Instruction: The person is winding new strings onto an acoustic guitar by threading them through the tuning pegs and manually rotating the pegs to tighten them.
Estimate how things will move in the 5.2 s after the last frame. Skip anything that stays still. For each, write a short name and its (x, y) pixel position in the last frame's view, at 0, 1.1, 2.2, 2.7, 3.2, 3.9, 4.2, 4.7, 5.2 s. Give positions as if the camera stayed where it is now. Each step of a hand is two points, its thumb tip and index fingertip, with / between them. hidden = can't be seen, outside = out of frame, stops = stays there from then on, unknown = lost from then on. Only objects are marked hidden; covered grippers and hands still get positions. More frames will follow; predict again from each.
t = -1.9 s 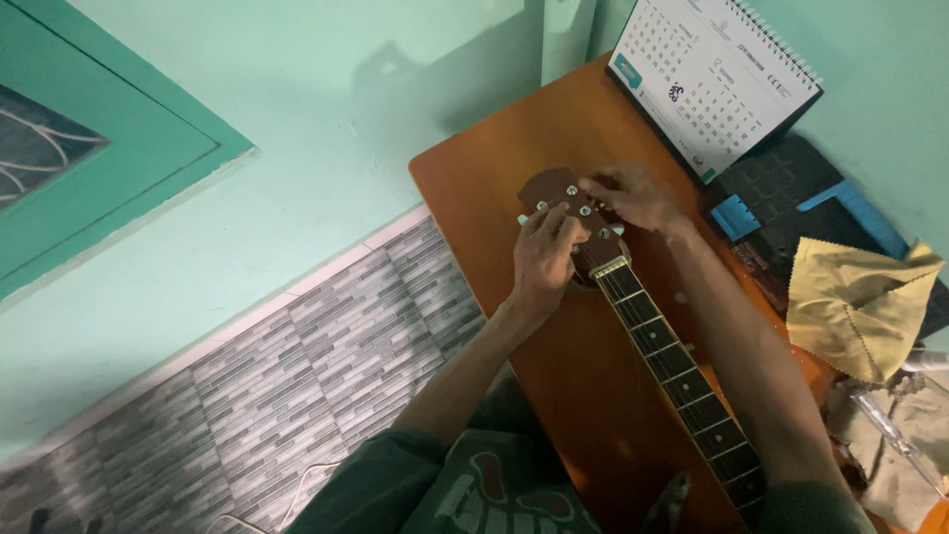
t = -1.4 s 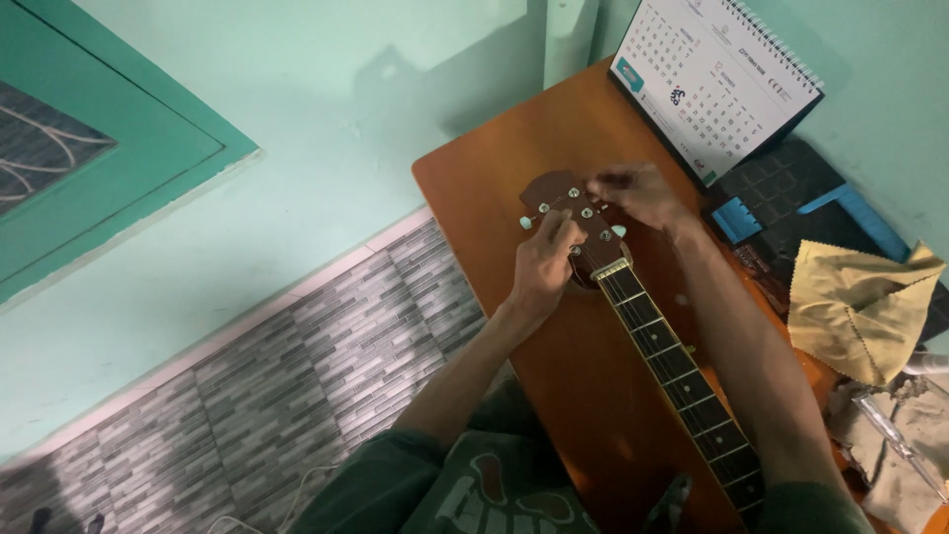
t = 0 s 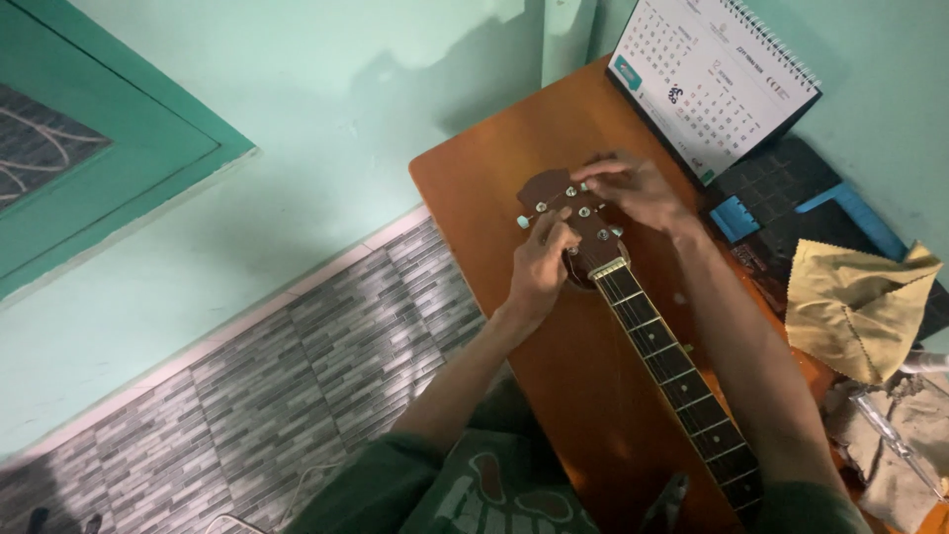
left hand: (561, 240)/(576, 246) (554, 231)/(567, 238) (550, 236)/(572, 210) (558, 229)/(577, 222) (558, 234)/(576, 217) (557, 238)/(565, 242) stops
right hand: (580, 189)/(575, 178) (575, 182)/(578, 177) (578, 200)/(572, 193) (588, 193)/(576, 186) (586, 191)/(574, 183) (579, 193)/(566, 180) (566, 188)/(560, 182) (569, 194)/(560, 188) (564, 200)/(552, 194)

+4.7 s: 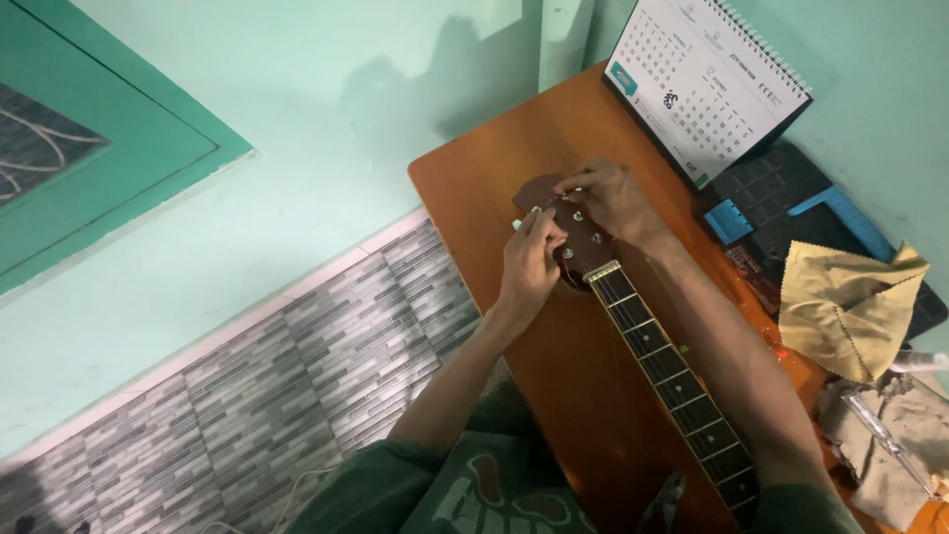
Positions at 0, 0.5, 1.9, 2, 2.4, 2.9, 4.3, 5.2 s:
left hand: (560, 238)/(563, 237) (554, 233)/(556, 240) (558, 234)/(559, 228) (562, 234)/(562, 218) (564, 234)/(565, 210) (562, 233)/(562, 208) (566, 228)/(568, 234) (561, 235)/(561, 243)
right hand: (566, 196)/(558, 190) (562, 202)/(550, 195) (565, 195)/(557, 190) (567, 194)/(557, 189) (563, 187)/(575, 194) (580, 202)/(573, 188) (588, 193)/(578, 186) (575, 182)/(579, 197)

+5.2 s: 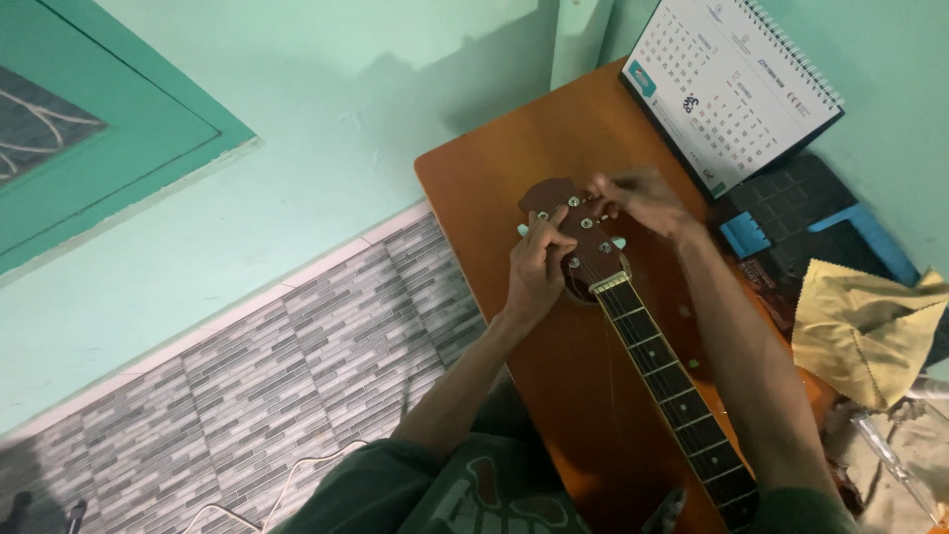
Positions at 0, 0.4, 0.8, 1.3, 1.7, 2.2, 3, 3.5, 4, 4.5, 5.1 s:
right hand: (588, 185)/(590, 199) (598, 183)/(603, 174) (592, 210)/(588, 198) (582, 206)/(585, 189) (580, 190)/(572, 174) (578, 179)/(559, 187) (582, 200)/(592, 201) (587, 197)/(590, 194) (589, 182)/(590, 193) (597, 194)/(593, 190) (603, 190)/(593, 188)

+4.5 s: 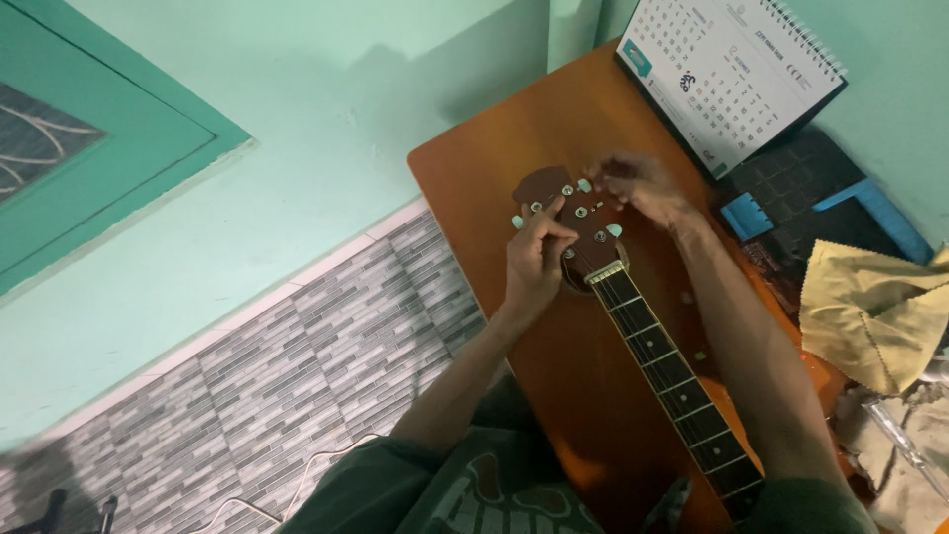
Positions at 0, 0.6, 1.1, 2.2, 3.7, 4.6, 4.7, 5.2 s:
left hand: (574, 233)/(571, 240) (578, 234)/(576, 239) (580, 236)/(578, 239) (580, 237)/(579, 240) (584, 237)/(582, 228) (583, 237)/(579, 237) (584, 237)/(580, 233) (581, 236)/(576, 208)

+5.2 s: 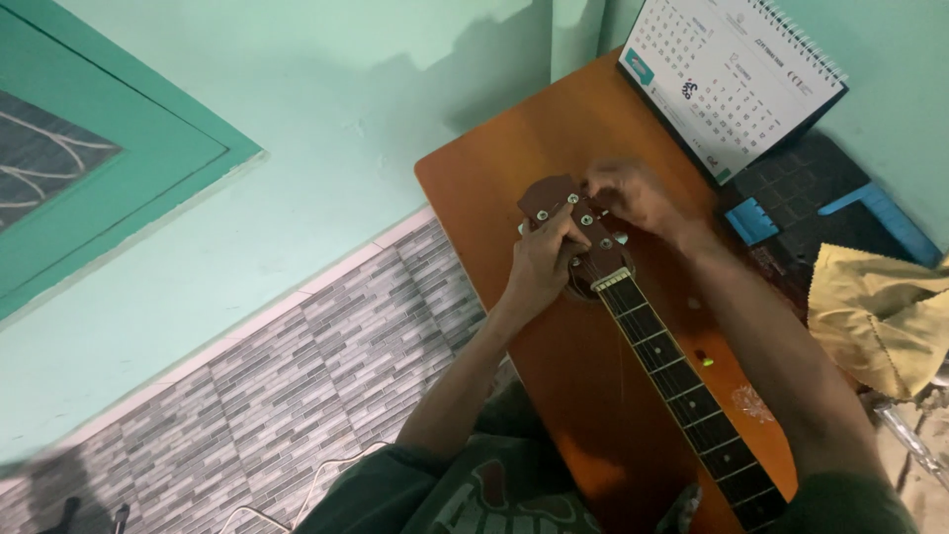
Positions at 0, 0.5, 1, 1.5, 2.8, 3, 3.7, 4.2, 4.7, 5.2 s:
left hand: (586, 242)/(581, 215) (585, 243)/(586, 241) (589, 243)/(585, 234) (583, 246)/(580, 248) (584, 245)/(583, 249) (582, 244)/(581, 247) (580, 240)/(587, 229) (585, 240)/(589, 247) (607, 262)/(616, 258) (640, 323)/(664, 325)

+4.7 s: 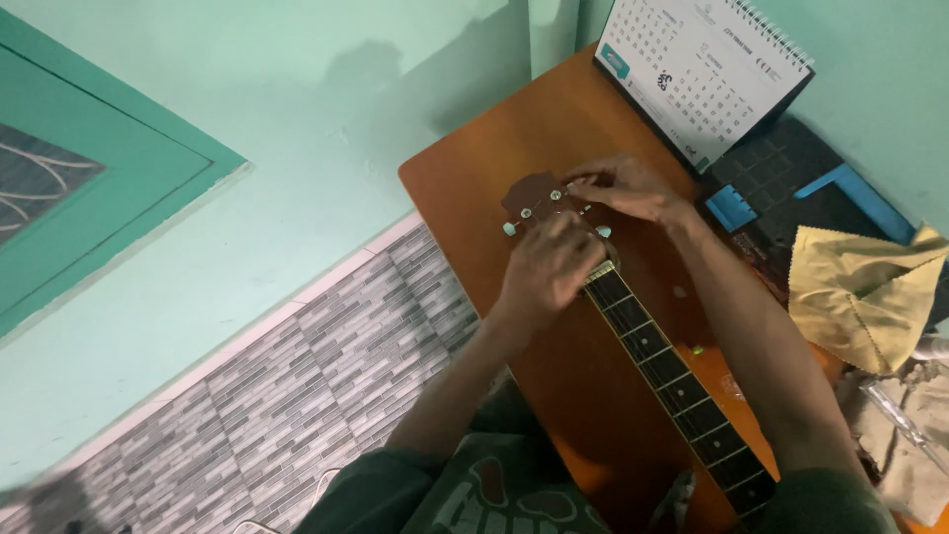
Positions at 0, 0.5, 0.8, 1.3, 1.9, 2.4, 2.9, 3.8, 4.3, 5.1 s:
acoustic guitar: (627, 314) (631, 315) (634, 317) (632, 314) (631, 317) (632, 313) (630, 312) (641, 309) (646, 314) (651, 316)
left hand: (594, 255)/(602, 250) (627, 313)/(652, 314) (657, 298)/(654, 318) (653, 298)/(649, 315) (652, 289)/(652, 311) (662, 291)/(656, 312) (660, 292)/(654, 311) (656, 295)/(657, 313) (659, 304)/(671, 320) (671, 336)/(671, 320)
right hand: (571, 191)/(566, 179) (572, 189)/(574, 187) (567, 195)/(572, 193) (575, 193)/(571, 188) (566, 189)/(575, 196) (571, 197)/(575, 198) (575, 188)/(568, 184) (642, 302)/(638, 309) (654, 284)/(651, 300) (645, 229)/(647, 266)

